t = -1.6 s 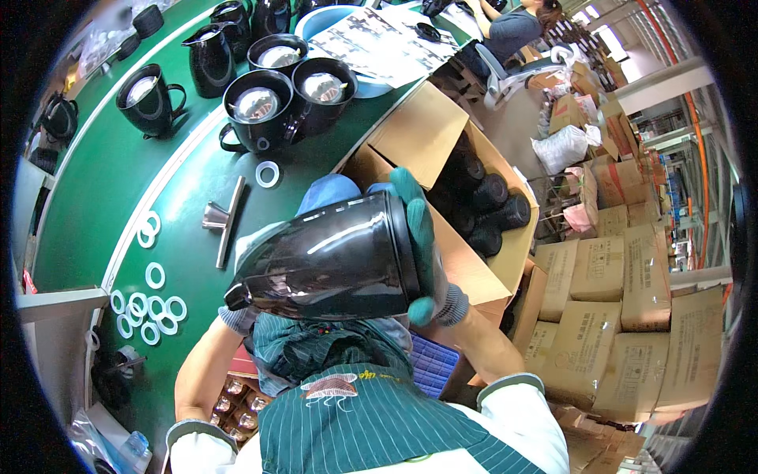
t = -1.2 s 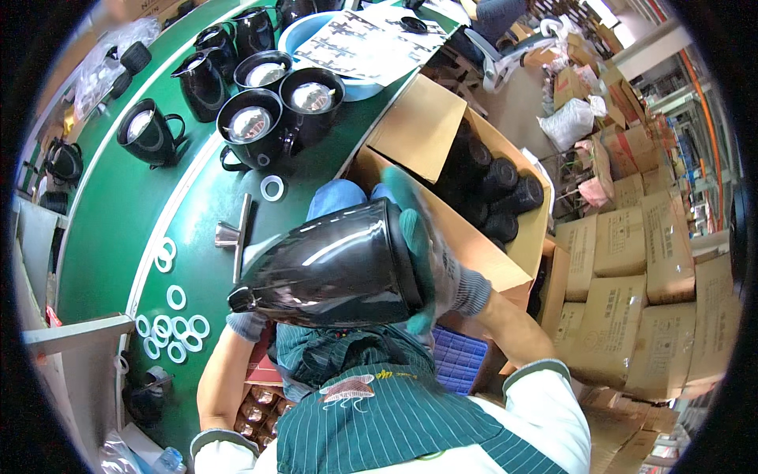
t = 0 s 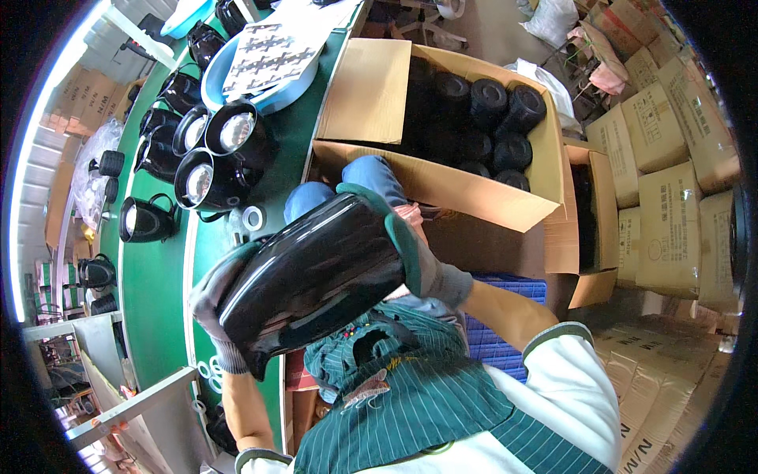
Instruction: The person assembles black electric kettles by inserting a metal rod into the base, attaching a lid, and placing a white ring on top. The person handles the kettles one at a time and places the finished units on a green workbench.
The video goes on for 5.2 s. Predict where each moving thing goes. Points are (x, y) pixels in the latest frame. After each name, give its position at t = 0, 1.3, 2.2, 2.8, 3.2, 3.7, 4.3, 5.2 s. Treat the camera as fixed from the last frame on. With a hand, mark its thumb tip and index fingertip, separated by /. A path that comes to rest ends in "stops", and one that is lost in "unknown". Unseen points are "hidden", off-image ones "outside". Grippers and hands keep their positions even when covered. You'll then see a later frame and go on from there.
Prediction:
glossy black kettle with handle: (314, 278) (308, 247) (175, 284) (147, 270) stops
glossy black kettle with handle: (147, 220) (147, 220) (147, 220) (140, 214) (106, 269) (248, 280) (330, 231) hidden
round black kettle base cap: hidden hidden hidden hidden hidden hidden (539, 130) (517, 155)
silver glass vacuum liner: (131, 220) (131, 220) (131, 220) (129, 214) (92, 266) (233, 282) (359, 212) hidden
left hand: (255, 275)/(245, 250) (227, 288)/(221, 250) (155, 296)/(132, 288) (151, 239)/(141, 225) (142, 295)/(129, 279) (254, 321)/(245, 297) unknown
right hand: (395, 234)/(359, 199) (367, 242)/(355, 189) (305, 250)/(302, 259) (324, 256)/(316, 262) (204, 304)/(174, 260) (294, 325)/(271, 281) (372, 305)/(362, 268) (500, 145)/(522, 142)

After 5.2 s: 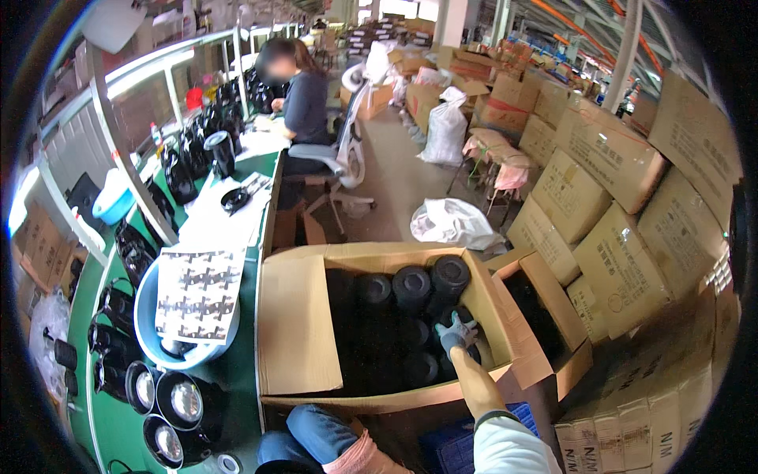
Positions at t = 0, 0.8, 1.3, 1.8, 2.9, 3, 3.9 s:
round black kettle base cap: (451, 326) outside outside outside outside outside outside
right hand: (433, 326)/(452, 311) outside outside outside outside outside outside

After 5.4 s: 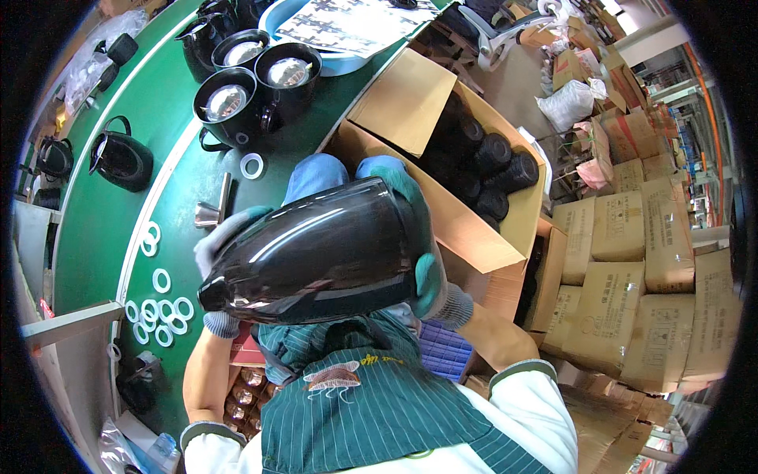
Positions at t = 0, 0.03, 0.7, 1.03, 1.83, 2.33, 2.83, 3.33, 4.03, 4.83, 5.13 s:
glossy black kettle with handle: (314, 255) (315, 255) (404, 246) (396, 238) (274, 201) (273, 210) (298, 223) (325, 243) (332, 236) (373, 264) (371, 267)
round black kettle base cap: (406, 237) (410, 238) hidden hidden (295, 184) (296, 191) (372, 223) (410, 240) (399, 240) hidden hidden
silver glass vacuum liner: hidden hidden (397, 249) (375, 239) hidden hidden hidden hidden hidden (354, 263) (365, 271)
left hand: (258, 235)/(259, 213) (255, 236)/(255, 211) (328, 309)/(329, 192) (340, 304)/(332, 228) (218, 239)/(239, 206) (218, 237)/(256, 214) (235, 255)/(237, 227) (256, 290)/(222, 220) (256, 217)/(283, 203) (386, 318)/(354, 180) (357, 378)/(341, 279)
right hand: (419, 251)/(393, 195) (420, 243)/(393, 197) (435, 216)/(410, 195) (447, 216)/(416, 193) (529, 214)/(459, 163) (537, 218)/(466, 166) (446, 229)/(414, 191) (413, 236)/(414, 195) (397, 293)/(401, 185) (366, 240)/(375, 209) (366, 255)/(380, 213)

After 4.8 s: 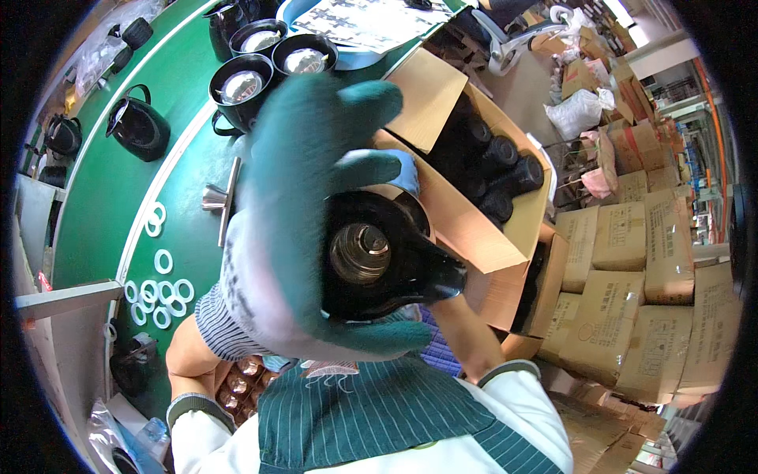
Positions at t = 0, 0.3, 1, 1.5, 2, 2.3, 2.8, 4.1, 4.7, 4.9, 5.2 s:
glossy black kettle with handle: (379, 255) (376, 258) (347, 255) (340, 267) stops
round black kettle base cap: hidden hidden (354, 229) (340, 244) stops
metal T-handle socket wrench: (223, 200) (223, 200) (223, 200) (195, 190) (364, 188) (350, 194) (364, 213) (344, 217) (340, 186) (319, 197) (317, 204)
left hand: (402, 286)/(383, 144) (364, 355)/(363, 239) (290, 261)/(291, 233) (199, 207)/(187, 192) (327, 228)/(337, 182) (347, 233)/(329, 187) (317, 182)/(323, 193) (349, 198)/(333, 180) (362, 216)/(326, 197) (346, 222)/(310, 198) (351, 236)/(322, 204)
right hand: (374, 230)/(384, 201) (372, 246)/(389, 206) (346, 223)/(364, 187) (446, 173)/(390, 154) (402, 157)/(371, 148) (352, 160)/(331, 151) (434, 181)/(409, 218) (445, 163)/(391, 191) (421, 202)/(381, 181) (395, 186)/(360, 174) (345, 163)/(329, 166)

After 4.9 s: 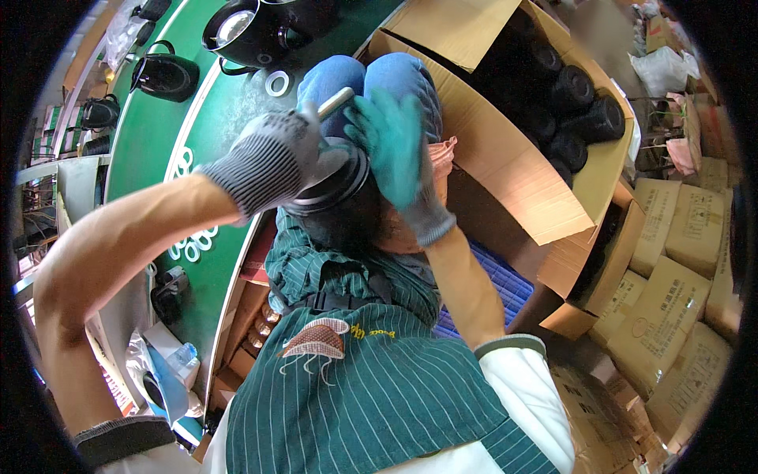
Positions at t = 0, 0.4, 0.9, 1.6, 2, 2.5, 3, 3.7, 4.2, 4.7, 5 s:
glossy black kettle with handle: (334, 207) (334, 207) (334, 207) (334, 207) (334, 193) (322, 207) (373, 163) (312, 254) (152, 212) (236, 351) (245, 406)
round black kettle base cap: (328, 175) (328, 175) (328, 175) (328, 175) (340, 164) (300, 99) (268, 118) stops
metal T-handle socket wrench: (320, 124) (321, 133) (353, 141) (226, 147) stops
silver glass vacuum liner: hidden hidden hidden hidden hidden (333, 176) hidden hidden (410, 169) (326, 153) (303, 171)
white silicone ring: hidden hidden hidden hidden hidden hidden hidden hidden (398, 182) (323, 178) (301, 196)
left hand: (338, 152)/(299, 127) (341, 169)/(306, 132) (341, 173)/(358, 116) (230, 141)/(249, 121) (324, 211)/(338, 137) (248, 110)/(276, 84) (242, 148)/(249, 134) (218, 359)/(143, 281) (134, 239)/(104, 239) (223, 368)/(211, 382) (231, 404)/(223, 422)
right hand: (411, 107)/(373, 95) (348, 84)/(331, 89) (401, 145)/(399, 113) (459, 126)/(420, 94) (420, 118)/(374, 101) (333, 224)/(328, 162) (415, 163)/(427, 108) (411, 179)/(378, 167) (402, 159)/(370, 152) (311, 140)/(288, 152) (287, 157)/(268, 170)

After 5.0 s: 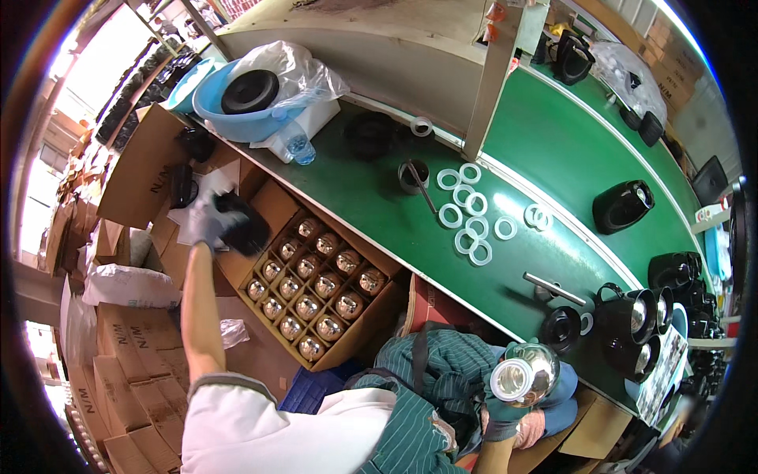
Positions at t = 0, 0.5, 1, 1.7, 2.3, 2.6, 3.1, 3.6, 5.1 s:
glossy black kettle with handle: (237, 223) (216, 150) (216, 150) (216, 150) (216, 150) (216, 150) (216, 150) hidden hidden
silver glass vacuum liner: (526, 374) (525, 346) (476, 323) (418, 254) (363, 168) (361, 167) (368, 163) stops
white silicone ring: (512, 379) (503, 334) (442, 304) hidden hidden hidden hidden hidden hidden
glossy black kettle with handle: (623, 316) (623, 316) (623, 316) (623, 316) (623, 316) (623, 316) (623, 316) (623, 316) (482, 330)
left hand: (244, 217)/(214, 193) (421, 266)/(436, 234) (455, 293)/(463, 266) (384, 252)/(388, 249) (380, 239)/(372, 242) (379, 238)/(372, 240) (378, 226)/(380, 224) (461, 215)/(462, 223) (520, 335)/(539, 314)
right hand: (544, 376)/(534, 347) (538, 361)/(531, 335) (492, 355)/(490, 334) (401, 283)/(452, 231) (355, 192)/(359, 144) (353, 195)/(356, 139) (348, 199)/(371, 140) (500, 321)/(548, 302) (578, 391)/(568, 390)

